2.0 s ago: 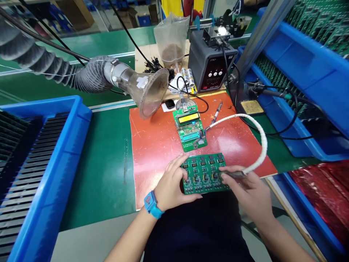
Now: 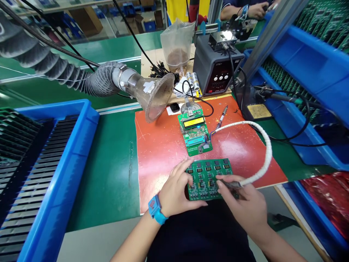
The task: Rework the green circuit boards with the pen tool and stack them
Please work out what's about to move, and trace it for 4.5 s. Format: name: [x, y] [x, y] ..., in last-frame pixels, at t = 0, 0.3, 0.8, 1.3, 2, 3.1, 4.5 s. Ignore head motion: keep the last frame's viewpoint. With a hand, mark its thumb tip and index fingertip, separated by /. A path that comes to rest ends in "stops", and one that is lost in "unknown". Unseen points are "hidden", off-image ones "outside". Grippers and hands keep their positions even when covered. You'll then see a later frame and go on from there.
pen tool with white wrapped cable: [232, 185] [232, 185] [231, 183] [231, 182] [231, 182] [233, 185] [222, 189]
left hand: [207, 205]/[192, 187] [207, 205]/[192, 187] [204, 202]/[210, 180] [205, 201]/[209, 180] [205, 201]/[198, 184] [208, 208]/[198, 163] [207, 206]/[198, 164]
right hand: [220, 183]/[222, 181] [221, 185]/[222, 180] [221, 185]/[221, 179] [220, 184]/[220, 178] [221, 183]/[221, 179] [219, 186]/[222, 181] [212, 187]/[213, 185]

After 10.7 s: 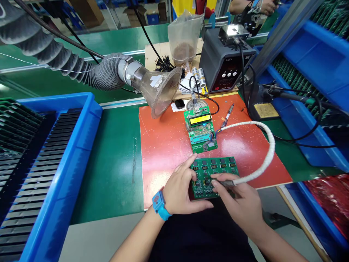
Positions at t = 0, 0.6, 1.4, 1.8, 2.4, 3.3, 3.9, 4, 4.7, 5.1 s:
pen tool with white wrapped cable: [226, 183] [226, 183] [225, 183] [226, 183] [227, 183] [216, 186] stops
left hand: [213, 208]/[196, 183] [193, 178]/[200, 170] [210, 205]/[202, 159] [210, 206]/[202, 158] unknown
right hand: [215, 182]/[216, 180] [215, 182]/[216, 180] [215, 183]/[216, 180] [216, 182]/[216, 180] [217, 182]/[217, 178] [207, 185]/[207, 183] stops

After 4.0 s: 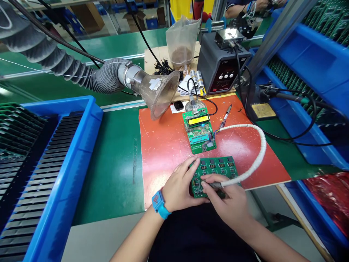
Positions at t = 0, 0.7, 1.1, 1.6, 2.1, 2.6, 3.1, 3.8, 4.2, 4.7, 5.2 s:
green circuit board panel: [213, 176] [213, 177] [213, 177] [213, 177] [213, 177] [213, 177] [192, 170] [164, 160] stops
pen tool with white wrapped cable: [214, 186] [215, 185] [215, 185] [215, 185] [215, 184] [215, 184] [260, 171] [256, 179] [254, 180] stops
left hand: [207, 199]/[201, 159] [208, 200]/[201, 159] [207, 200]/[201, 159] [209, 202]/[200, 159] [209, 203]/[200, 159] [209, 204]/[200, 158] [189, 193]/[172, 155] [202, 201]/[203, 174] [201, 199]/[202, 177] [202, 202]/[201, 178] [202, 203]/[198, 183]
right hand: [207, 183]/[207, 183] [207, 183]/[206, 183] [207, 183]/[207, 182] [207, 183]/[207, 182] [207, 183]/[207, 183] [206, 183]/[205, 182] [248, 169]/[250, 162] [246, 178]/[246, 174] [242, 178]/[242, 176] stops

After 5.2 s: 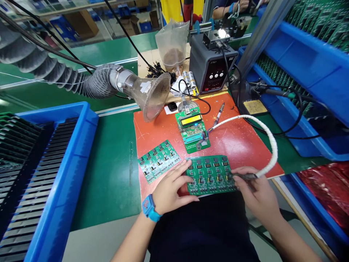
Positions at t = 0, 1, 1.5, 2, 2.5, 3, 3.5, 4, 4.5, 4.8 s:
pen tool with white wrapped cable: [246, 176] [246, 176] [246, 177] [247, 176] [247, 177] [238, 177] [237, 177] [237, 176] [235, 174] [235, 174]
left hand: [198, 201]/[193, 182] [197, 199]/[200, 177] [199, 200]/[199, 178] [199, 202]/[196, 166] stops
right hand: [236, 177]/[237, 174] [235, 177]/[236, 174] [236, 177]/[237, 175] [236, 176]/[237, 174] [235, 177]/[236, 172] [228, 178]/[227, 174] [226, 176]/[227, 174] [227, 176]/[228, 175] [225, 176]/[226, 174] [225, 175]/[226, 173]

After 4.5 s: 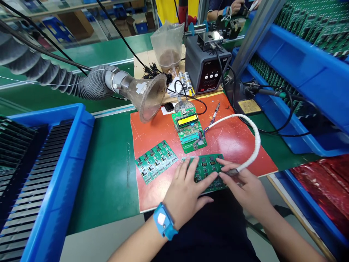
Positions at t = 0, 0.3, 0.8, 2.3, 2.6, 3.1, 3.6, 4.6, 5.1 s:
pen tool with white wrapped cable: [231, 172] [230, 172] [231, 172] [227, 176] [225, 176] [223, 176] stops
left hand: [208, 199]/[215, 173] [211, 192]/[216, 173] [211, 192]/[214, 172] [209, 190]/[207, 175] [209, 191]/[208, 175] [209, 192]/[207, 176] [210, 192]/[206, 176] [197, 200]/[198, 178] [197, 198]/[195, 173]
right hand: [221, 175]/[222, 172] [221, 173]/[222, 172] [221, 173]/[223, 171] [217, 177]/[218, 174] [215, 176]/[215, 173] [213, 175]/[213, 174] stops

